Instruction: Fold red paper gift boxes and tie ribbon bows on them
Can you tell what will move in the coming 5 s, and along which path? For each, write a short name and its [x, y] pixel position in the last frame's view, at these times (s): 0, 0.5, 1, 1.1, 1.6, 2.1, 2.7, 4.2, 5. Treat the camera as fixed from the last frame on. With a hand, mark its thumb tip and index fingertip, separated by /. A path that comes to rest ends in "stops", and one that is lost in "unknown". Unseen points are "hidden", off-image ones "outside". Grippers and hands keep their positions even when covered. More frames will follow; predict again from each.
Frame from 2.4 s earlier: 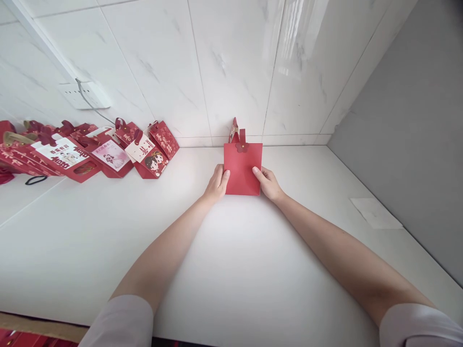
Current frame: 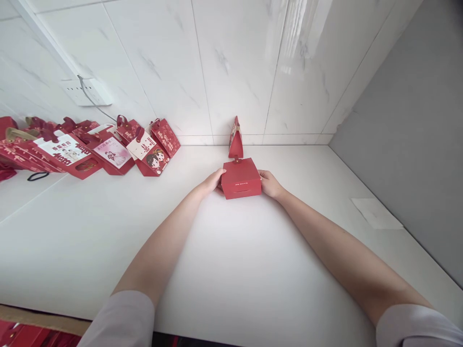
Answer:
plain red gift box with a small window: [241, 179] [240, 174] [240, 175] [239, 173] [239, 171] [242, 168] [242, 167] [246, 163] [242, 172]
left hand: [226, 170]/[231, 181] [226, 165]/[229, 177] [240, 184]/[234, 158] [238, 180]/[228, 156] [236, 179]/[236, 162] [234, 175]/[231, 178] [233, 179]/[232, 180] [228, 177]/[229, 176] [228, 169]/[231, 165]
right hand: [251, 177]/[257, 182] [255, 168]/[258, 173] [247, 175]/[249, 168] [247, 176]/[250, 176] [248, 177]/[253, 186] [247, 177]/[251, 183] [247, 179]/[249, 184] [240, 190]/[244, 194] [258, 167]/[257, 166]

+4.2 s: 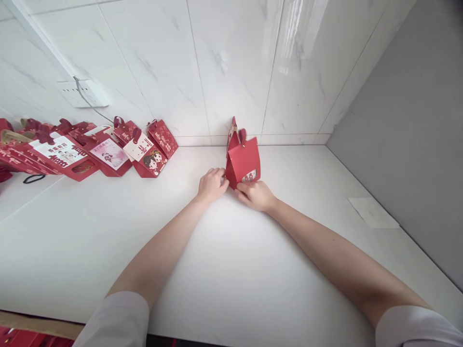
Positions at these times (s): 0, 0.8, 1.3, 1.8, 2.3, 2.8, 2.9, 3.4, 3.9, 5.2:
plain red gift box with a small window: [243, 164] [239, 173] [241, 181] [242, 188] [242, 187] [237, 189] [237, 190] [238, 191] [242, 189] [242, 190]
left hand: [225, 178]/[226, 177] [226, 170]/[228, 166] [230, 159]/[232, 165] [241, 169]/[244, 166] [237, 165]/[237, 166] [228, 155]/[228, 164] [229, 157]/[228, 165] [230, 156]/[230, 166] [234, 161]/[237, 168] [232, 156]/[244, 163]
right hand: [238, 191]/[241, 195] [255, 168]/[255, 167] [264, 159]/[263, 148] [253, 174]/[238, 156] [254, 164]/[253, 162] [252, 182]/[252, 171] [254, 184]/[253, 172] [257, 184]/[256, 177] [254, 166]/[256, 158] [245, 169]/[233, 167]

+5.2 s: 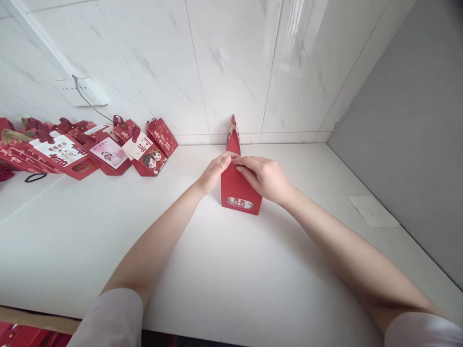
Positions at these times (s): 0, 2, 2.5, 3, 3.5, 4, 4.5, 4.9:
plain red gift box with a small window: [240, 189] hidden hidden outside outside outside outside hidden
right hand: [243, 167]/[231, 166] [213, 225]/[213, 231] [209, 232]/[213, 239] [209, 234]/[212, 241] [208, 235]/[213, 241] [208, 235]/[213, 242] [206, 235]/[210, 243] [204, 234]/[208, 244]

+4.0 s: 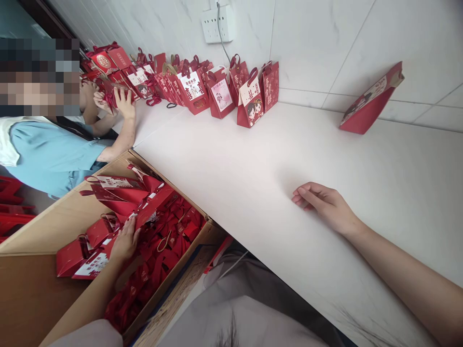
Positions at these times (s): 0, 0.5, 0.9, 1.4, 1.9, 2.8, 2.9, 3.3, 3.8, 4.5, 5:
red gift box with cartoon couple and pale flap: [250, 102] [250, 102] [250, 102] [250, 102] [247, 92] [356, 135] [356, 134] [355, 134] [355, 134] [351, 135] [350, 135]
left hand: [140, 229]/[135, 216] [138, 225]/[134, 215] [149, 168]/[141, 152] [248, 106]/[225, 100] [244, 108]/[230, 103] [338, 133]/[340, 135] [338, 131]/[338, 136] [339, 133]/[338, 137] [337, 130]/[338, 136] [337, 135]/[335, 136] [337, 136]/[335, 136]
right hand: [301, 188]/[297, 197] [299, 187]/[294, 197] [299, 186]/[294, 196] [299, 183]/[294, 192] [301, 179]/[296, 188] [389, 137]/[370, 133] [386, 136]/[367, 134] [387, 136]/[368, 134] [361, 147]/[382, 127] [340, 162]/[369, 134] [340, 162]/[368, 135]

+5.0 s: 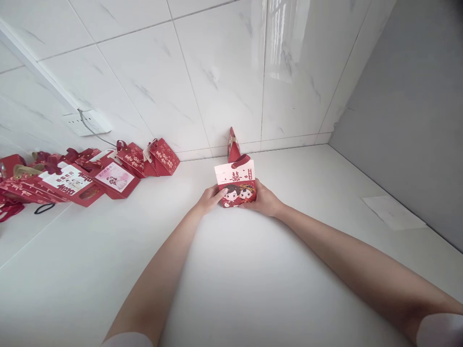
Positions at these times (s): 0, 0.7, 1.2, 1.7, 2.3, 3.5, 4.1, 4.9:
red gift box with cartoon couple and pale flap: [236, 184] [235, 184] [235, 184] [235, 184] [234, 177] [247, 202] [244, 202] [244, 193]
left hand: [227, 189]/[230, 186] [228, 190]/[230, 186] [227, 190]/[230, 186] [227, 189]/[230, 185] [218, 181]/[227, 181] [248, 192]/[246, 188] [241, 182]/[241, 182] [226, 169]/[222, 163]
right hand: [240, 207]/[245, 180] [240, 207]/[245, 180] [240, 207]/[245, 180] [241, 206]/[245, 180] [244, 190]/[243, 176] [253, 172]/[251, 166] [243, 185]/[244, 179] [244, 185]/[243, 173]

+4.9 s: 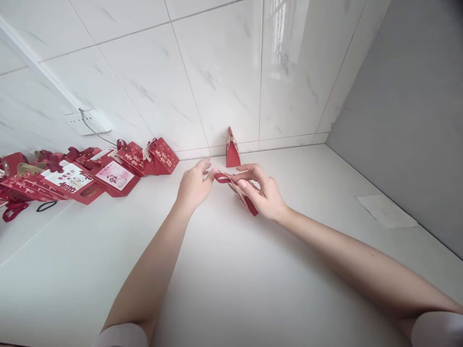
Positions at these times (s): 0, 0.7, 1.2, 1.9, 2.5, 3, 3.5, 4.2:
red gift box with cartoon couple and pale flap: [239, 191] [234, 196] [233, 194] [239, 195] [245, 200] [234, 201] [235, 203] [234, 196]
left hand: [222, 168]/[219, 162] [226, 177]/[221, 150] [227, 172]/[235, 168] [235, 183]/[238, 181] [244, 186]/[245, 187] [229, 184]/[228, 182] [229, 183]/[228, 184] [225, 182]/[225, 181]
right hand: [238, 184]/[238, 172] [242, 178]/[242, 157] [245, 180]/[235, 176] [245, 176]/[243, 177] [243, 184]/[233, 169] [249, 193]/[250, 181] [247, 189]/[250, 182] [246, 181]/[248, 174]

